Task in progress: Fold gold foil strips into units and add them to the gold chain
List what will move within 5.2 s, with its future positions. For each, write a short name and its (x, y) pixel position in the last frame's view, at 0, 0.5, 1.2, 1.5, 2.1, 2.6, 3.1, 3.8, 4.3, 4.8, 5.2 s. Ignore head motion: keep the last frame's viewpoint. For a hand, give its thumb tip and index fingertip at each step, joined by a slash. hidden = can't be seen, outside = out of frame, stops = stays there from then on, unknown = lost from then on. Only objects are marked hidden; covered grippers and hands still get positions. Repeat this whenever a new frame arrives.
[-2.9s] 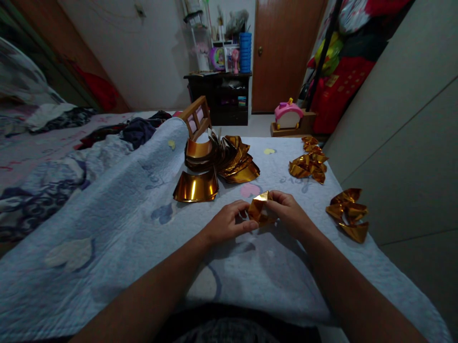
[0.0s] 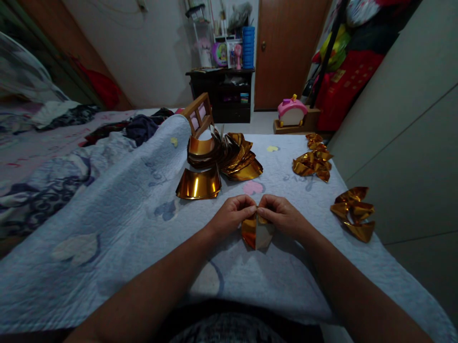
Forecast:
folded gold foil piece: (257, 231) (254, 227) (254, 232) (253, 233) (251, 224) (241, 211) (248, 220) (253, 214) (253, 213) (253, 213) (252, 207)
left hand: (260, 209)/(254, 212) (257, 205)/(251, 209) (260, 208)/(254, 211) (259, 209)/(253, 213) (254, 201)/(248, 205) (243, 191)/(236, 195) (250, 200)/(251, 203) (252, 226)/(250, 221) (252, 221)/(251, 220) (254, 222)/(258, 224) (256, 226)/(257, 229)
right hand: (256, 210)/(263, 215) (256, 210)/(259, 215) (256, 212)/(261, 220) (255, 213)/(260, 221) (256, 213)/(264, 218) (261, 217)/(261, 207) (257, 218)/(254, 209) (258, 215)/(251, 216) (259, 217)/(254, 217) (259, 215)/(260, 218) (260, 215)/(261, 218)

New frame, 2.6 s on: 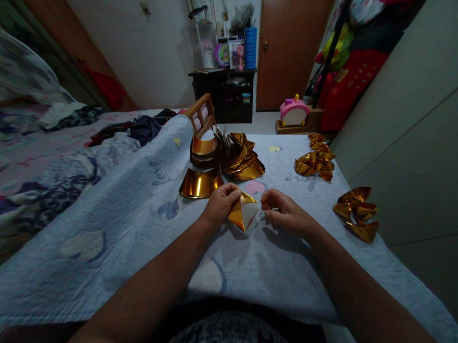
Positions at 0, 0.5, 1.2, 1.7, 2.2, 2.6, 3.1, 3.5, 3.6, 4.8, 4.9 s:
folded gold foil piece: (243, 211) (251, 220) (255, 214) (255, 213) (255, 212) (254, 206) (253, 208) stops
left hand: (245, 191)/(239, 195) (253, 200)/(253, 203) (255, 225)/(253, 220) (254, 220)/(253, 220) (257, 221)/(260, 223) (258, 225)/(259, 228) (254, 231)/(260, 228) (255, 236)/(260, 230) (256, 236)/(262, 229) (258, 235)/(259, 234) (258, 235)/(259, 234)
right hand: (264, 216)/(263, 207) (259, 217)/(256, 209) (261, 214)/(254, 215) (261, 216)/(257, 217) (261, 214)/(262, 218) (262, 214)/(263, 217) (265, 212)/(264, 216) (265, 212)/(264, 216) (265, 212)/(264, 216) (269, 211)/(272, 204) (273, 209)/(274, 204)

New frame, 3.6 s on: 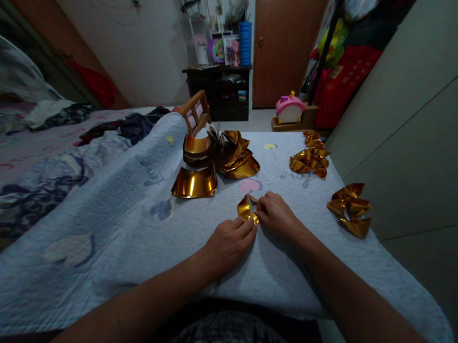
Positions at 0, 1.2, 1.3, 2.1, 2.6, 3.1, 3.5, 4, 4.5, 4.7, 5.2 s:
left hand: (250, 235)/(256, 227) (252, 234)/(254, 232) (252, 234)/(253, 233) (256, 227)/(257, 228) (251, 225)/(252, 228) (254, 224)/(251, 216) (246, 216)/(248, 216) (241, 214)/(242, 217) (240, 210)/(235, 212) (239, 210)/(236, 212) (242, 206)/(241, 208)
right hand: (260, 210)/(259, 215) (264, 209)/(267, 202) (268, 207)/(269, 202) (261, 204)/(258, 202) (266, 204)/(262, 202) (266, 206)/(254, 205) (262, 207)/(256, 207) (261, 208)/(255, 211) (260, 204)/(258, 205) stops

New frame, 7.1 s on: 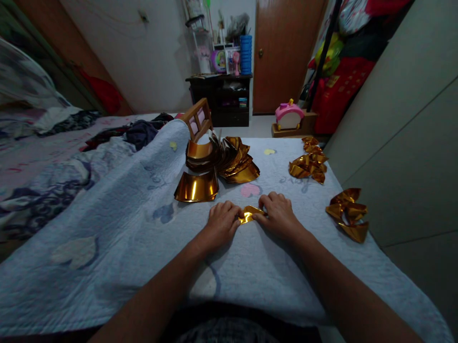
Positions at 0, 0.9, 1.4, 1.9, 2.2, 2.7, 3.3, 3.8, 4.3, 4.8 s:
left hand: (239, 221)/(243, 219) (243, 224)/(243, 220) (245, 222)/(246, 219) (243, 218)/(247, 216) (246, 218)/(249, 217) (250, 225)/(250, 216) (247, 218)/(245, 204) (243, 217)/(243, 202) (242, 216)/(242, 205) (243, 216)/(244, 210)
right hand: (255, 214)/(260, 208) (260, 210)/(261, 211) (263, 218)/(260, 213) (263, 217)/(259, 214) (259, 214)/(258, 209) (256, 204)/(261, 206) (259, 203)/(257, 205) (258, 212)/(255, 202) (260, 214)/(256, 206) (261, 217)/(258, 208)

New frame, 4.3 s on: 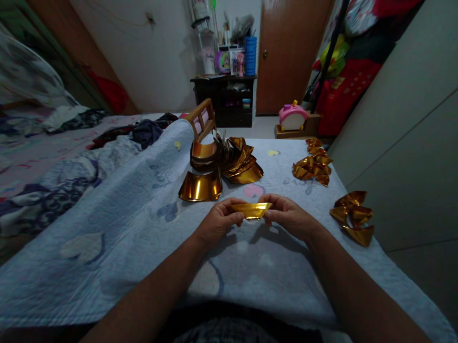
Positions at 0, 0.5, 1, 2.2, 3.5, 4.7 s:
left hand: (246, 216)/(246, 206) (247, 217)/(247, 210) (241, 213)/(243, 209) (244, 219)/(243, 215) (243, 217)/(240, 218) (242, 217)/(241, 213)
right hand: (264, 215)/(259, 206) (264, 217)/(261, 209) (267, 217)/(261, 213) (268, 220)/(264, 218) stops

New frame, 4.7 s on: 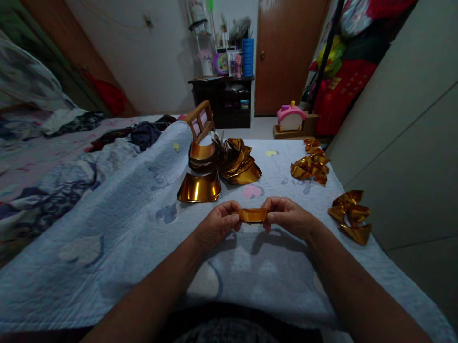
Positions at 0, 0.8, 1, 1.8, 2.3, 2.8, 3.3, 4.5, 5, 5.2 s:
folded gold foil piece: (253, 215) (253, 219) (253, 219) (253, 210) (279, 189) (329, 183) (319, 191) stops
left hand: (240, 218)/(239, 214) (243, 218)/(238, 217) (245, 220)/(239, 218) (239, 218)/(246, 220) (240, 216)/(245, 196) (241, 219)/(247, 202) (228, 205)/(230, 195) (214, 192)/(217, 189) (210, 192)/(213, 196) (214, 191)/(211, 199)
right hand: (266, 218)/(266, 217) (265, 221)/(265, 218) (263, 219)/(264, 217) (262, 207)/(266, 207) (294, 187)/(292, 188) (334, 182)/(332, 177) (288, 189)/(285, 188) (276, 198)/(272, 199) stops

